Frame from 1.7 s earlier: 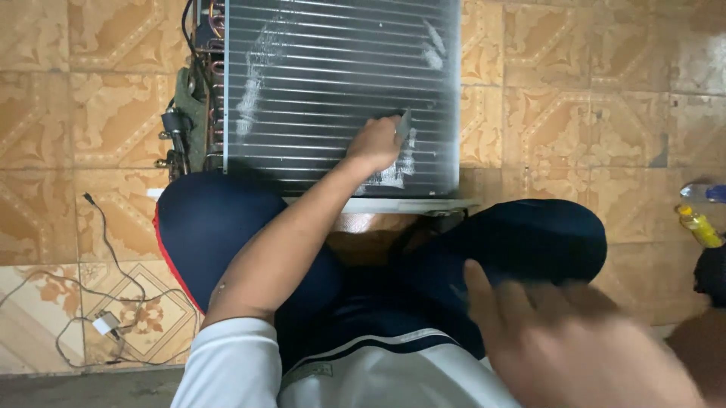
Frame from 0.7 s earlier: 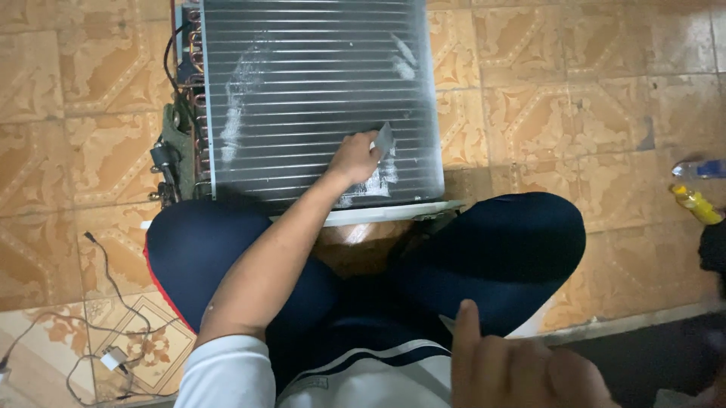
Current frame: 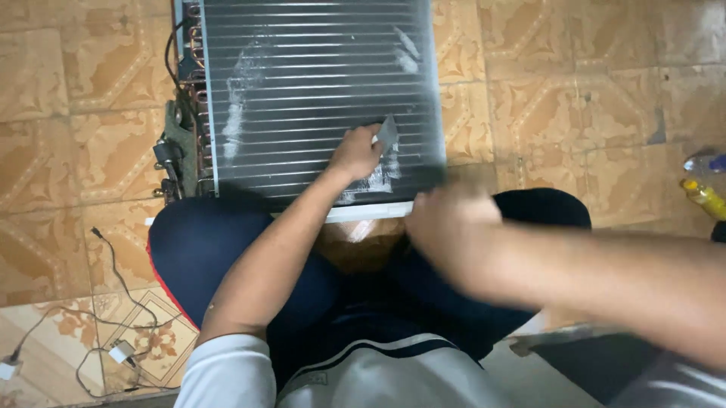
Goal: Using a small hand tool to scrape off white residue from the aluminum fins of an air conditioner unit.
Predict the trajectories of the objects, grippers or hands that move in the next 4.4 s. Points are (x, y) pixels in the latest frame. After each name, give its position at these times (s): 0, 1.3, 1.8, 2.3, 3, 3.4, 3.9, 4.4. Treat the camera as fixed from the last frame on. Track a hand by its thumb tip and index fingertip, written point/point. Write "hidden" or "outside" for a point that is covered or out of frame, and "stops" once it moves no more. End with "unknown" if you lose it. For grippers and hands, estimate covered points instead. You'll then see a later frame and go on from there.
gray metal scraper: (385, 135) hidden hidden hidden hidden hidden (350, 147) (363, 148)
gray metal scraper: hidden (418, 128) (385, 83) (389, 116) (378, 64) (371, 61) (397, 121) (388, 137)
left hand: (383, 148)/(381, 133) (330, 162)/(332, 170) (328, 163)/(329, 171) (332, 153)/(332, 163) (325, 169)/(327, 173) (322, 172)/(323, 176) (334, 159)/(334, 165) (358, 161)/(358, 149)
right hand: (446, 226)/(446, 222) (428, 140)/(439, 133) (401, 87)/(392, 74) (399, 125)/(400, 114) (392, 77)/(393, 53) (380, 79)/(383, 49) (405, 128)/(411, 128) (409, 144)/(411, 148)

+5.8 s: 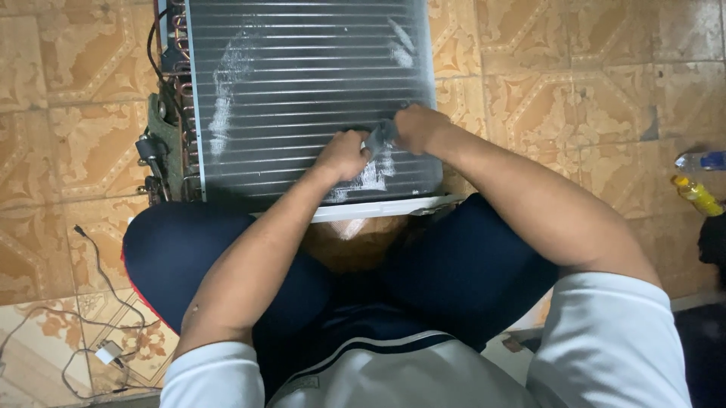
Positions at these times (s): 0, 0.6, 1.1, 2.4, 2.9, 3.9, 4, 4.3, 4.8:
left hand: (369, 156)/(368, 146) (368, 151)/(368, 141) (369, 152)/(367, 141) (370, 156)/(366, 148) (370, 151)/(372, 144) (371, 151)/(371, 145) (375, 151)/(376, 146) (376, 149)/(381, 143) (372, 139)/(375, 131)

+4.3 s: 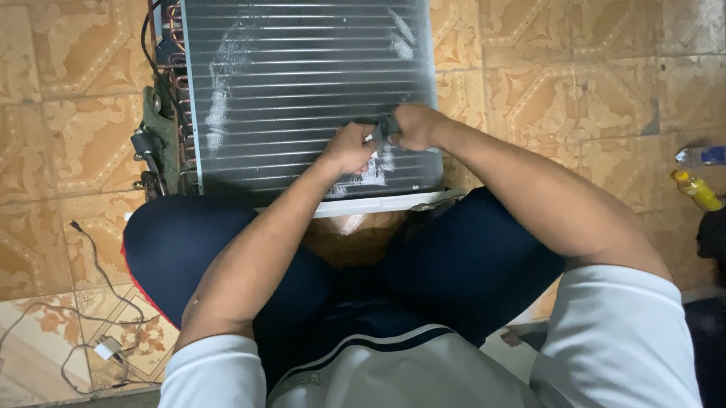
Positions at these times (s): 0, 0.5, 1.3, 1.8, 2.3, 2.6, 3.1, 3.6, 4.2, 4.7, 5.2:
gray metal scraper: (375, 134) (372, 127) (372, 134) (372, 133) (369, 112) (368, 124) (369, 128) stops
gray metal scraper: (390, 125) (388, 119) (385, 126) (387, 125) (392, 107) (385, 121) stops
left hand: (374, 143)/(378, 137) (369, 133)/(372, 126) (368, 150)/(368, 140) (368, 145)/(373, 140) (361, 122)/(369, 110) (363, 137)/(366, 131) (362, 145)/(363, 133) (359, 142)/(360, 133) (358, 142)/(363, 145) (359, 138)/(363, 136) (364, 145)/(364, 137)
right hand: (391, 136)/(404, 135) (399, 133)/(407, 131) (397, 135)/(407, 139) (391, 138)/(405, 141) (395, 122)/(403, 117) (399, 137)/(408, 137) stops

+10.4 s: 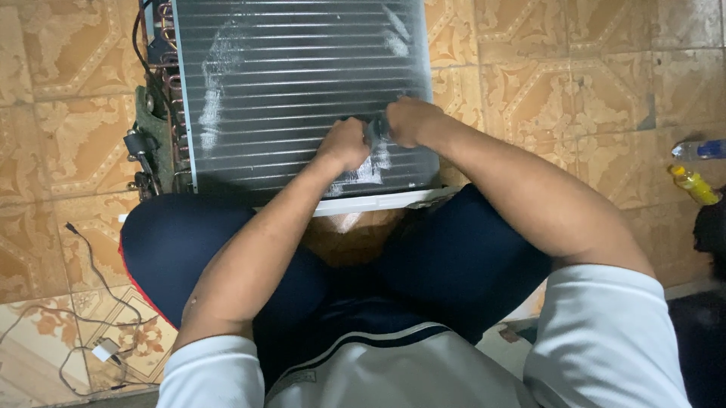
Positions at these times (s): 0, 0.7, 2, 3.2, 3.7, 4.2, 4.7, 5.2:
gray metal scraper: (371, 130) (369, 121) (351, 106) hidden hidden hidden (493, 151) (401, 122)
gray metal scraper: (381, 121) (386, 112) hidden hidden hidden hidden hidden (424, 97)
left hand: (364, 143)/(365, 139) (360, 133)/(368, 128) (345, 139)/(349, 129) unknown
right hand: (395, 131)/(402, 136) (397, 125)/(403, 123) (429, 127)/(426, 131) (422, 124)/(427, 127) (421, 122)/(426, 126) (419, 126)/(421, 128) (415, 132)/(422, 135) (428, 111)/(444, 113)

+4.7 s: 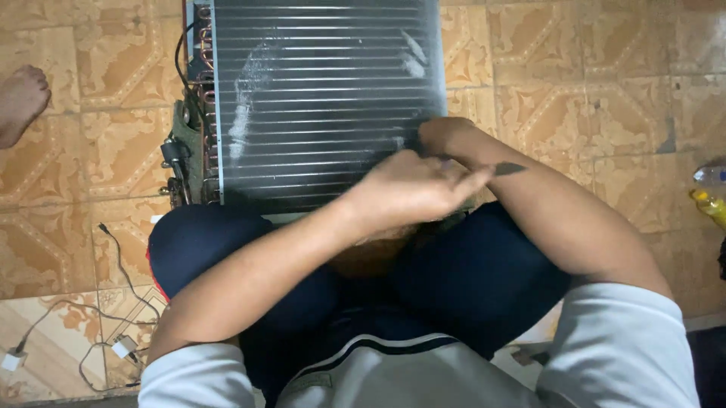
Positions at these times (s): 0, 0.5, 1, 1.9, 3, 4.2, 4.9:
gray metal scraper: (503, 170) (417, 142) (364, 139) (385, 134) (389, 136) (385, 137) (386, 131)
gray metal scraper: hidden (440, 119) (421, 124) (403, 133) (407, 133) (398, 135) (403, 128)
left hand: (454, 188)/(491, 167) (381, 159)/(410, 142) (350, 157)/(354, 154) (376, 143)/(376, 138) (380, 148)/(380, 157) (379, 149)/(379, 153) (380, 142)/(384, 136)
right hand: (430, 151)/(437, 155) (444, 132)/(459, 134) (427, 141)/(443, 141) (409, 146)/(420, 152) (411, 145)/(418, 146) (405, 145)/(413, 158) (401, 141)/(412, 148)

